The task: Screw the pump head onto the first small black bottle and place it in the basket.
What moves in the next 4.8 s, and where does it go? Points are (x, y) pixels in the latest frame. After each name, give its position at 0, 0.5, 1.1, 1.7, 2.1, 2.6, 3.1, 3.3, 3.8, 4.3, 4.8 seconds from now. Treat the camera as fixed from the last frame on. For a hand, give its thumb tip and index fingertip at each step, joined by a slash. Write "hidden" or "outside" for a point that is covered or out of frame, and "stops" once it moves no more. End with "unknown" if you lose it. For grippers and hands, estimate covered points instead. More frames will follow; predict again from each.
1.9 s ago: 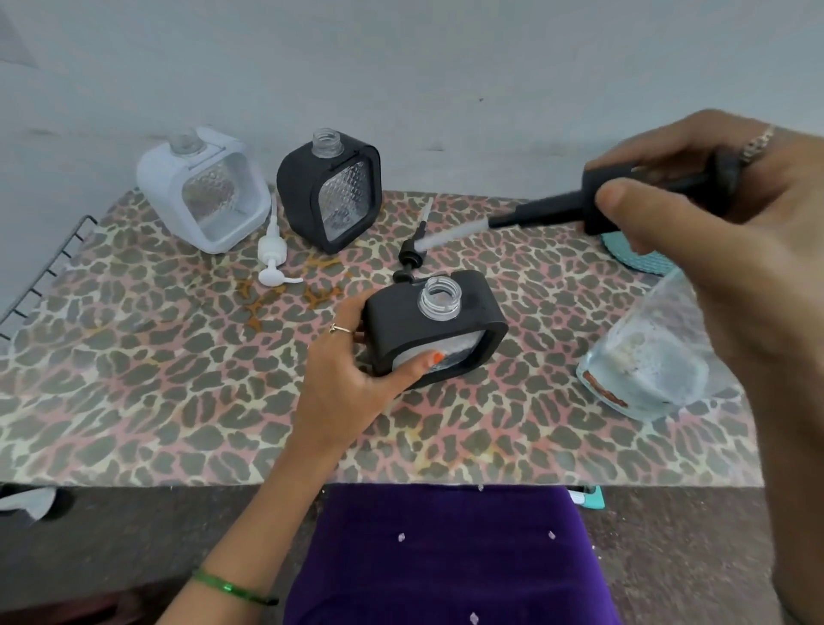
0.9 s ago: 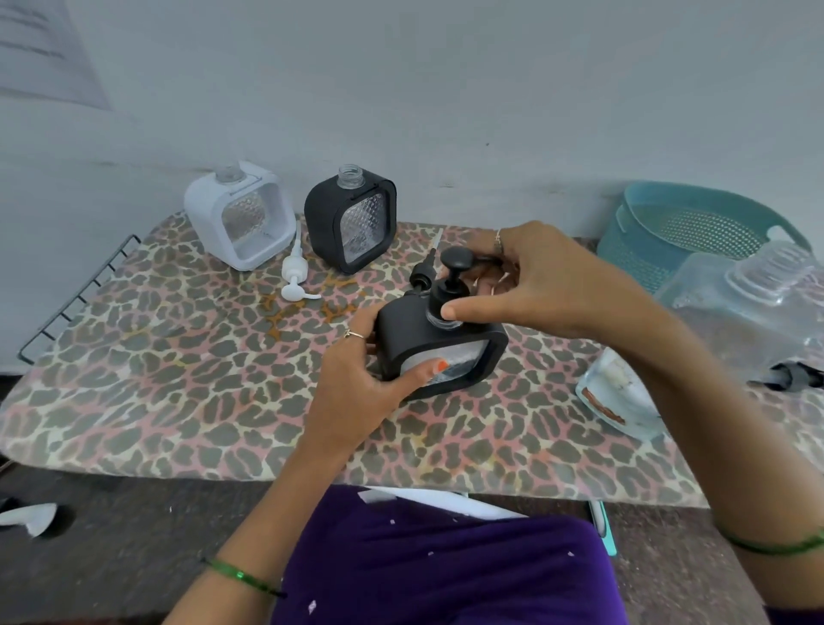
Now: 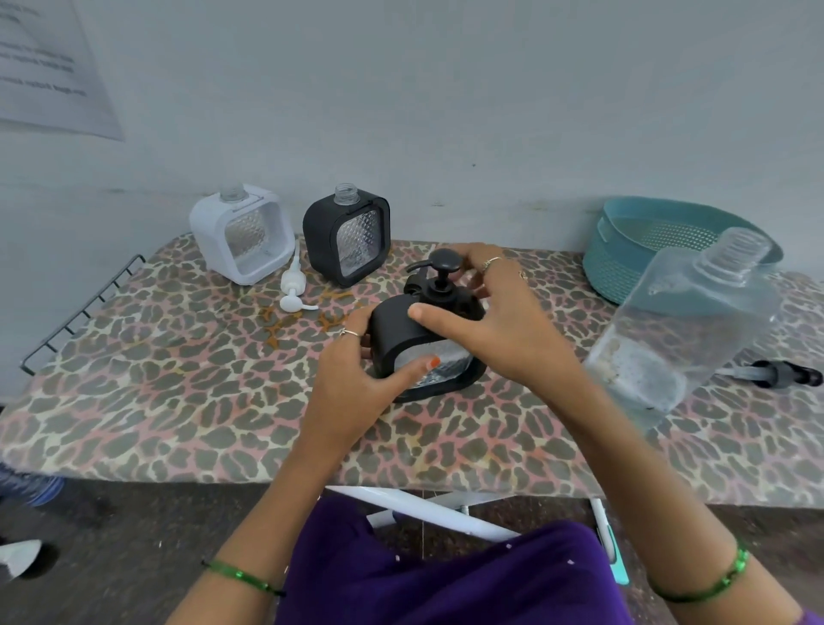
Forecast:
right hand: (413, 305)/(431, 260) (421, 298)/(438, 272) (417, 306)/(432, 263) (426, 303)/(443, 279) (445, 315)/(416, 285) (435, 309)/(424, 272) (417, 295)/(425, 280) (426, 311)/(413, 282) (430, 303)/(417, 279) (429, 309)/(418, 278) (434, 306)/(425, 281)

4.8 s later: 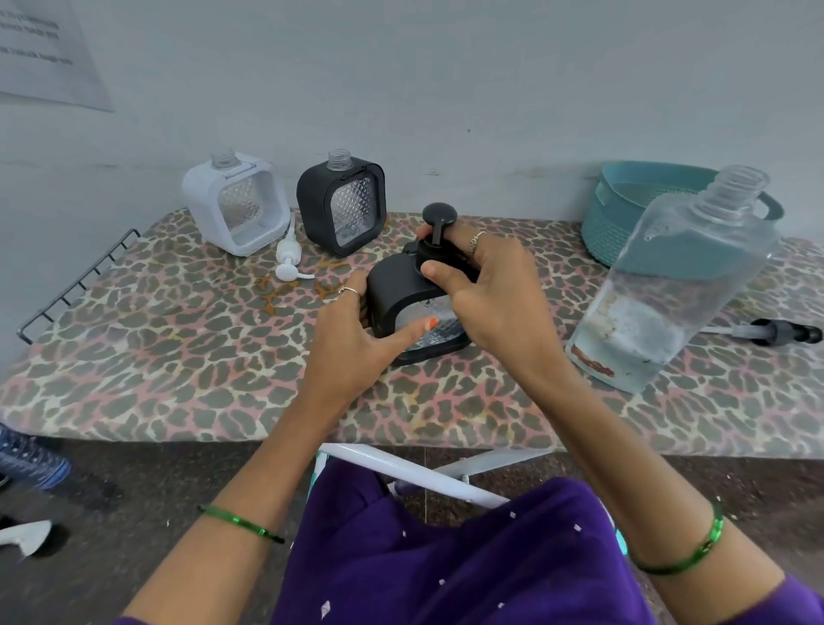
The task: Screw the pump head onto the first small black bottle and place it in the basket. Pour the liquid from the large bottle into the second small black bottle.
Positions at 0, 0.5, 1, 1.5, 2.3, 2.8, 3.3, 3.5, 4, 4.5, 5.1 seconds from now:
black pump head: (435, 247) (438, 255) (478, 227) outside (800, 126) (728, 164) (748, 172) (746, 170) stops
small black square bottle: (422, 307) (432, 308) (466, 282) outside (780, 165) (723, 192) (736, 194) (732, 192) (731, 191) (740, 197) (740, 197)
left hand: (432, 318)/(396, 280) (426, 316)/(400, 269) (439, 326)/(415, 286) (438, 336)/(424, 298) (436, 345)/(423, 309) (431, 349)/(417, 314) (437, 348)/(424, 312) (438, 346)/(424, 311) (444, 344)/(424, 313) (444, 336)/(425, 300) (436, 333)/(425, 297)
right hand: (429, 261)/(419, 236) (446, 302)/(445, 236) (488, 281)/(498, 238) outside (753, 181)/(795, 182) (700, 194)/(743, 194) (707, 212)/(777, 194) (707, 213)/(765, 196) (704, 208)/(759, 207) (766, 162)/outside (595, 136)/(598, 127)

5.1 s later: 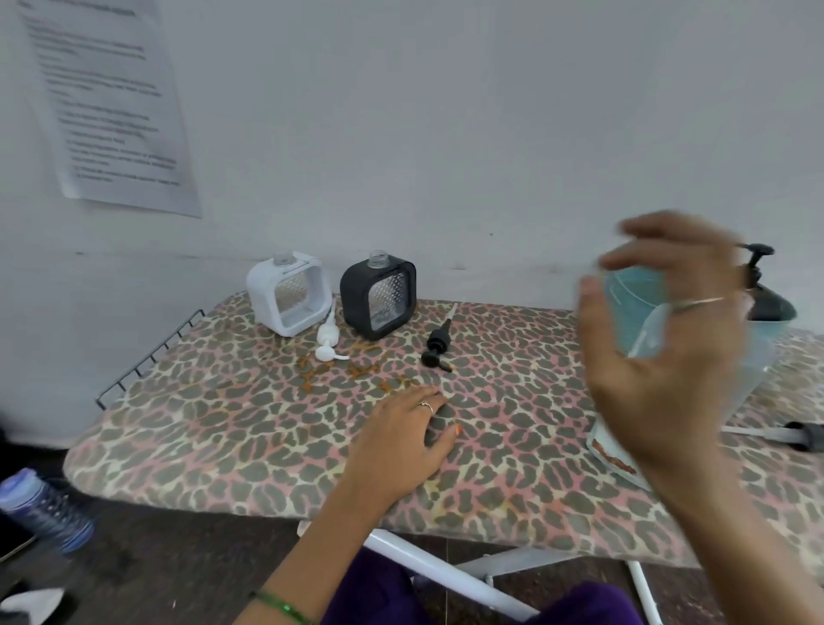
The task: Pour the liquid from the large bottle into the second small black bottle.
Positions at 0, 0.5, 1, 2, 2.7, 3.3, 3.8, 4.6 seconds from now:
small black square bottle: (379, 296) (379, 296) (381, 295) (421, 378) (427, 384) (430, 382) (433, 382) (437, 384)
large clear plastic bottle: (644, 406) (644, 406) (644, 406) (644, 406) (644, 406) (672, 390) (592, 349) (558, 336)
left hand: (457, 419)/(448, 383) (444, 405)/(440, 382) (394, 297)/(338, 262) (426, 376)/(397, 340) (428, 387)/(404, 342) (429, 388)/(405, 347) (431, 387)/(410, 355) (439, 393)/(408, 365)
right hand: (581, 275)/(585, 266) (477, 381)/(483, 371) (475, 381)/(483, 369) (490, 382)/(488, 378) (645, 379)/(700, 358) (632, 374)/(693, 350) (547, 369)/(613, 317) (538, 368)/(557, 297)

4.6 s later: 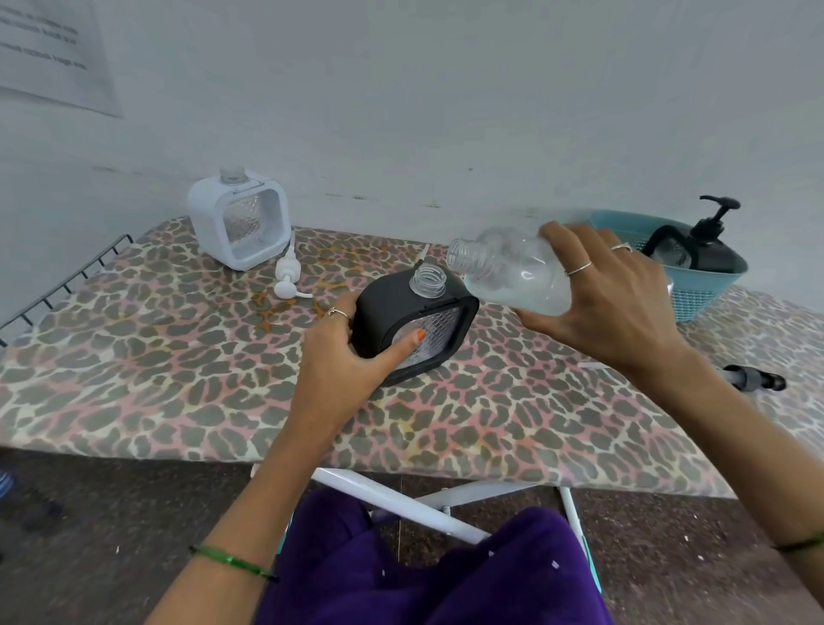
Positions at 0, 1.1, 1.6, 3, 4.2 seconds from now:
large clear plastic bottle: (547, 274) (550, 263) stops
right hand: (520, 309)/(549, 233) (525, 304)/(540, 221) (529, 302)/(538, 219) (529, 289)/(534, 214) (527, 289)/(531, 213)

